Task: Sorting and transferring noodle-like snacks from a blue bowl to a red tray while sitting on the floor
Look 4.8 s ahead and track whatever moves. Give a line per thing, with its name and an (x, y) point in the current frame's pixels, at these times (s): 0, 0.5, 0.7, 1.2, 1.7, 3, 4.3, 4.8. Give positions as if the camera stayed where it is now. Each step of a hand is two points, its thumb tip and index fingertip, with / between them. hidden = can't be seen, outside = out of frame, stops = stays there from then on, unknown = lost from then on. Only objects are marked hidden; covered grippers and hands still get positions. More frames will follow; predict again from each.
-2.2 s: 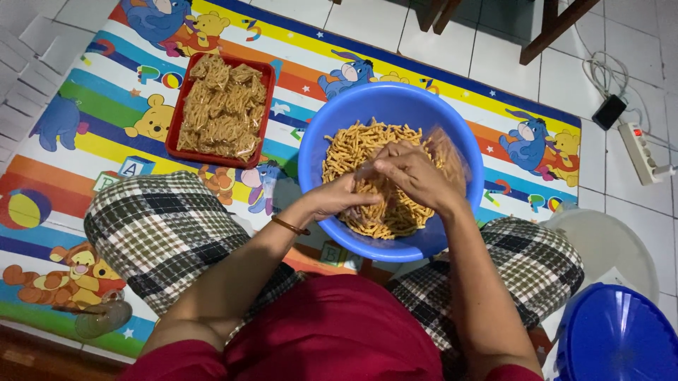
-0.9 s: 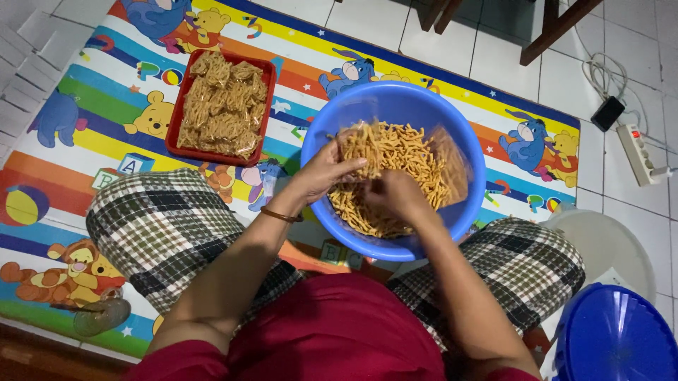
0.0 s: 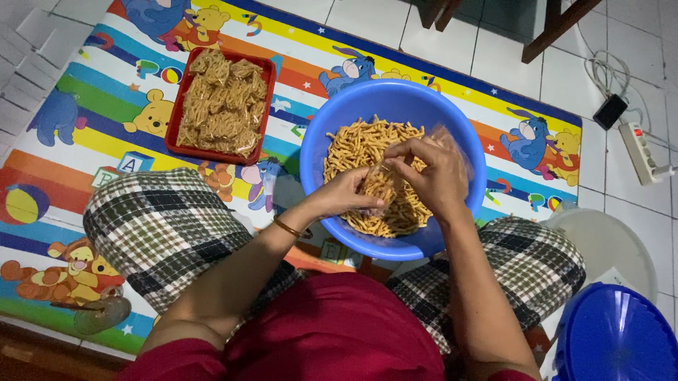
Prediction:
clear plastic snack bag: (378, 187) (376, 190) (375, 190) (373, 192) (371, 191) (369, 202) (375, 197) (374, 197)
left hand: (379, 210)/(383, 189) (374, 205)/(379, 184) (372, 201)/(377, 182) (375, 201)/(382, 179) (374, 188)/(379, 174) (387, 187)/(390, 183) (380, 175)/(387, 169) (380, 183)/(378, 157)
right hand: (390, 157)/(388, 150) (383, 172)/(385, 169) (395, 155)/(389, 172) (388, 167)/(380, 182) (389, 182)/(390, 171) (391, 192)/(388, 186) (401, 159)/(399, 143) (382, 162)/(386, 159)

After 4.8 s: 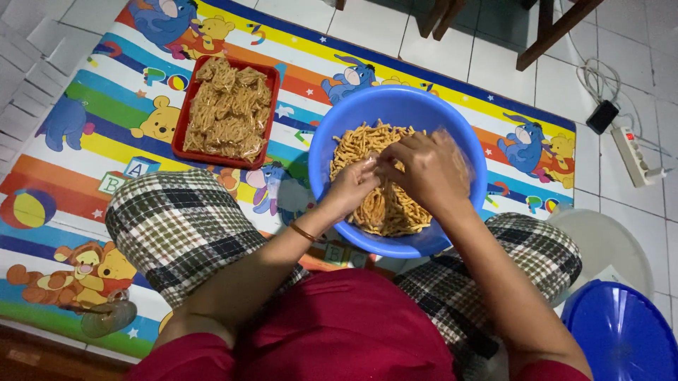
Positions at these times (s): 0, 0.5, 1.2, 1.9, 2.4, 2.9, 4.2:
clear plastic snack bag: (377, 197) (382, 200) (383, 202) (396, 202) (391, 195) (396, 208) (370, 260)
left hand: (383, 184)/(380, 159) (386, 189)/(394, 171) (382, 189)/(391, 168) (391, 195)/(406, 174) (390, 184)/(397, 173) (399, 192)/(400, 187) (360, 235)/(369, 239)
right hand: (385, 163)/(390, 160) (399, 161)/(409, 158) (394, 169)/(405, 166) (404, 170)/(419, 170) (550, 204)/(545, 209) (532, 238)/(547, 211) (391, 243)/(386, 240)

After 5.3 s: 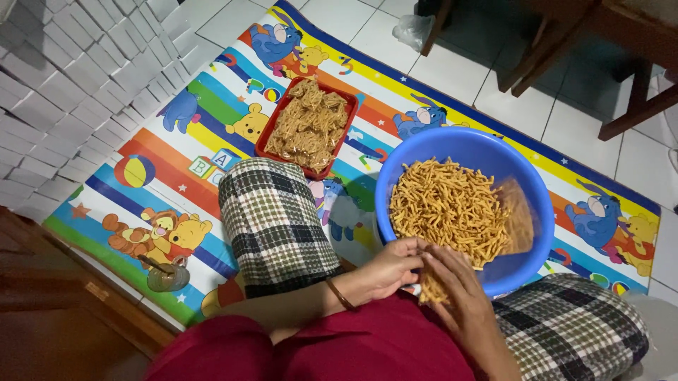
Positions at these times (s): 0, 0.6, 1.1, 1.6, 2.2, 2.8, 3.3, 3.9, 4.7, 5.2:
clear plastic snack bag: (431, 284) (455, 210) (314, 116) (306, 114) (314, 118) stops
clear plastic snack bag: hidden hidden hidden hidden hidden hidden (511, 199) (510, 191) (458, 208) (459, 209)
left hand: (427, 258)/(434, 252) (431, 207)/(432, 195) (319, 131)/(314, 130) (298, 133)/(296, 133) (469, 118)/(476, 116) (436, 193)/(451, 191) (455, 287)/(479, 286) (452, 205)/(447, 165) (451, 200)/(469, 179) (447, 208)/(450, 205)
right hand: (428, 304)/(429, 260) (471, 249)/(498, 209) (503, 236)/(512, 221) (510, 238)/(519, 222) (627, 321)/(648, 300) (536, 218)/(548, 208) (516, 185)/(526, 184) (521, 177)/(526, 177) (474, 193)/(469, 196) (478, 193)/(472, 198)

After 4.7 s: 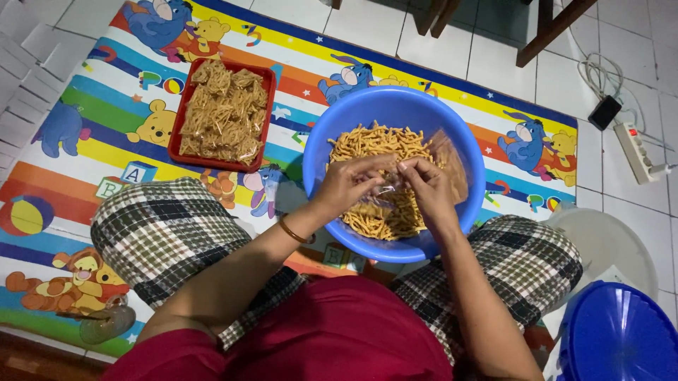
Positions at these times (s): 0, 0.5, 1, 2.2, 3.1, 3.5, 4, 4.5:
handful of noodle snacks: hidden hidden hidden (396, 208) (452, 174) (424, 173) (398, 177) (395, 177)
left hand: (381, 178)/(392, 154) (379, 186)/(380, 183) (367, 168)/(364, 171) (362, 173)/(376, 173) (378, 188)/(389, 178) (385, 192)/(397, 179) (383, 185)/(395, 168) (385, 183)/(394, 159)
right hand: (402, 166)/(398, 170) (405, 166)/(400, 172) (421, 170)/(418, 171) (392, 238)/(385, 208) (427, 193)/(431, 185) (399, 183)/(407, 174) (401, 196)/(403, 177) (404, 187)/(405, 169)

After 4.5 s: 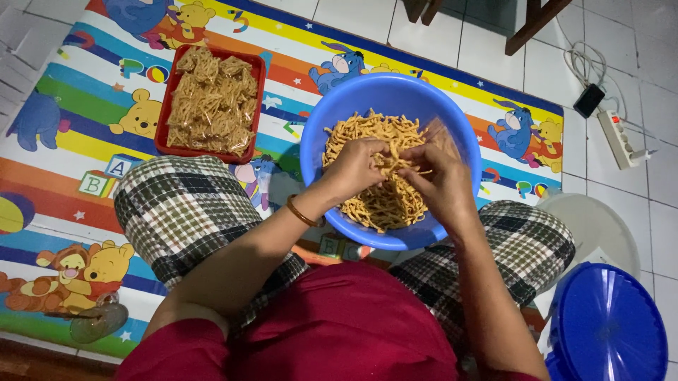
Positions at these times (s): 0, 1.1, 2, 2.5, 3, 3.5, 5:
clear plastic snack bag: (392, 182) (394, 182) (380, 171) (380, 171) (381, 169) (384, 166) (371, 131)
round blue plastic lid: (608, 325) (608, 325) (611, 325) (600, 310) (585, 262) (584, 255) (584, 255)
left hand: (381, 172)/(390, 148) (382, 178)/(395, 158) (374, 174)/(383, 156) (373, 175)/(382, 158) (366, 169)/(383, 152) (373, 166)/(391, 148) (375, 145)/(381, 136)
right hand: (402, 174)/(403, 156) (406, 169)/(409, 166) (537, 270)/(581, 262) (544, 280)/(557, 266) (537, 243)/(541, 237) (491, 178)/(501, 161) (576, 373)/outside

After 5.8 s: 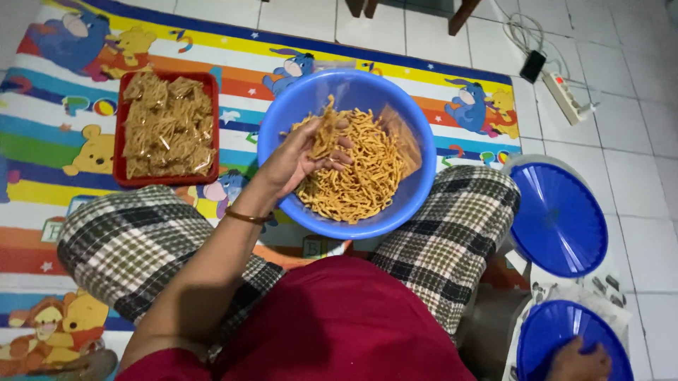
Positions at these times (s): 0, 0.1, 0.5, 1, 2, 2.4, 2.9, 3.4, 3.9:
clear plastic snack bag: (326, 125) (328, 128) (324, 126) (325, 112) (314, 118) (318, 134) (328, 132) (339, 139) (326, 126)
left hand: (315, 120)/(343, 120) (317, 117)/(346, 120) (314, 118)/(340, 121) (327, 135)/(338, 115) (300, 131)/(304, 121) (294, 126)/(308, 116) (295, 127)/(313, 117) (330, 156)/(332, 135) (301, 128)/(317, 117)
right hand: (586, 334)/(606, 342) (586, 327)/(609, 338) (584, 327)/(608, 335) (588, 301)/(620, 306) (377, 112)/(374, 105) (348, 174)/(352, 161) (390, 122)/(395, 115) (368, 114)/(376, 105) (367, 157)/(364, 152)

